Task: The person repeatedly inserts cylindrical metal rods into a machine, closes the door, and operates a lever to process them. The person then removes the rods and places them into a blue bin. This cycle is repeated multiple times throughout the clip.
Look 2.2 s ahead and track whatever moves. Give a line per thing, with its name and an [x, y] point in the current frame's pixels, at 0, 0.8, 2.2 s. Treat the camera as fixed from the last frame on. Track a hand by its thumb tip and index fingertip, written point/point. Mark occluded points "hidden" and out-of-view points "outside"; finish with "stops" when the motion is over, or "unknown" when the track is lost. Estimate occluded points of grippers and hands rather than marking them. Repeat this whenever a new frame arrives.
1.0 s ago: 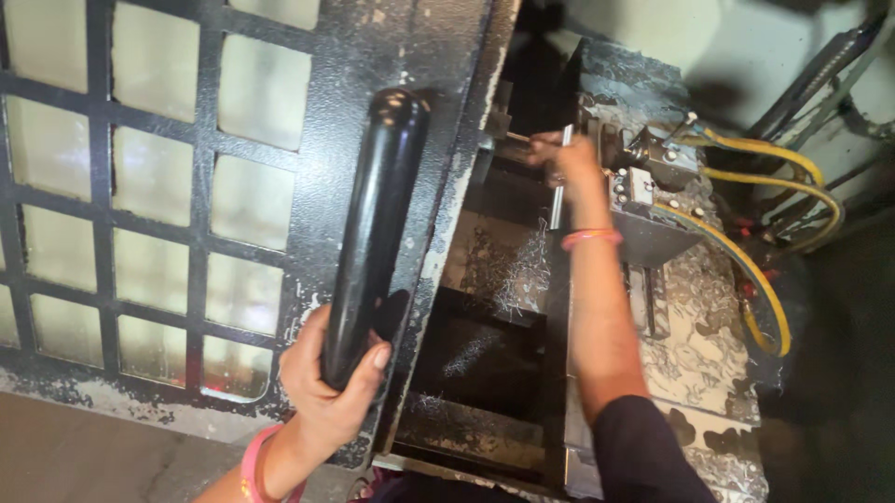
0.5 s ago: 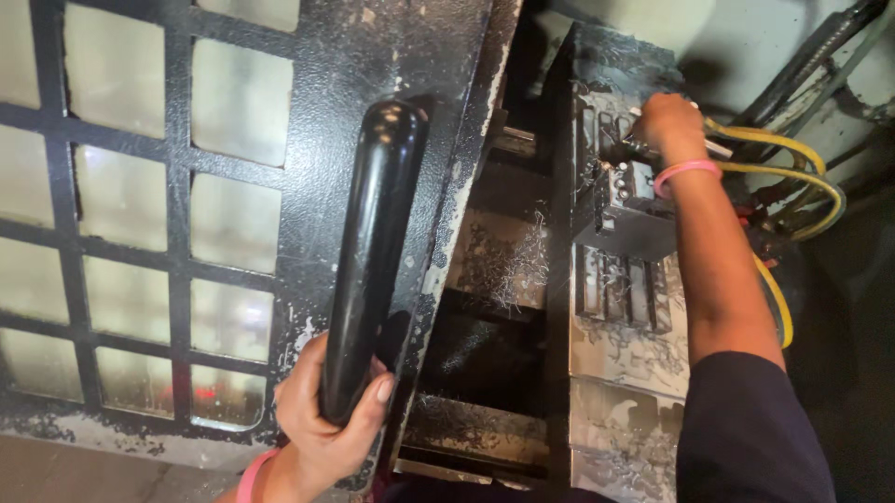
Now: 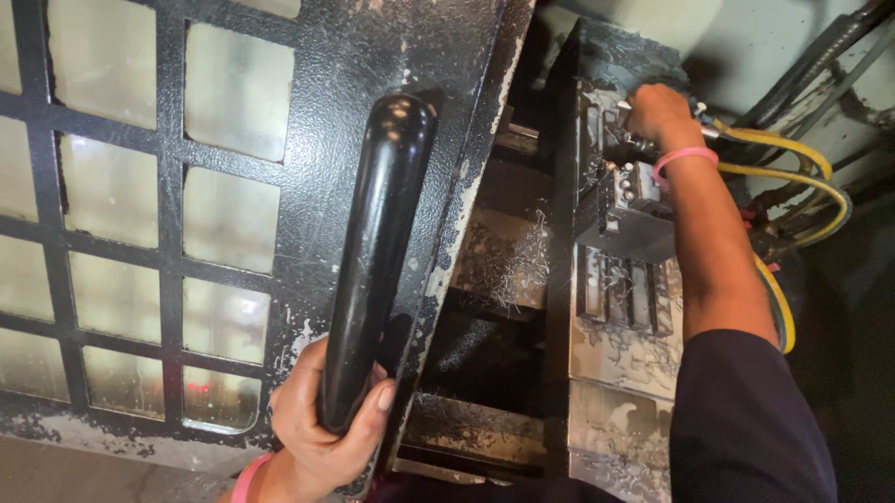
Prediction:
sliding machine door with grid window and black handle: [231, 224] [225, 227] [293, 445]
cylindrical metal rod: [668, 120] [648, 83] outside
left hand: [384, 378]/[356, 337] [394, 352]/[365, 311] [569, 385]/[523, 331]
right hand: [628, 128]/[632, 113] [620, 102]/[635, 90] outside

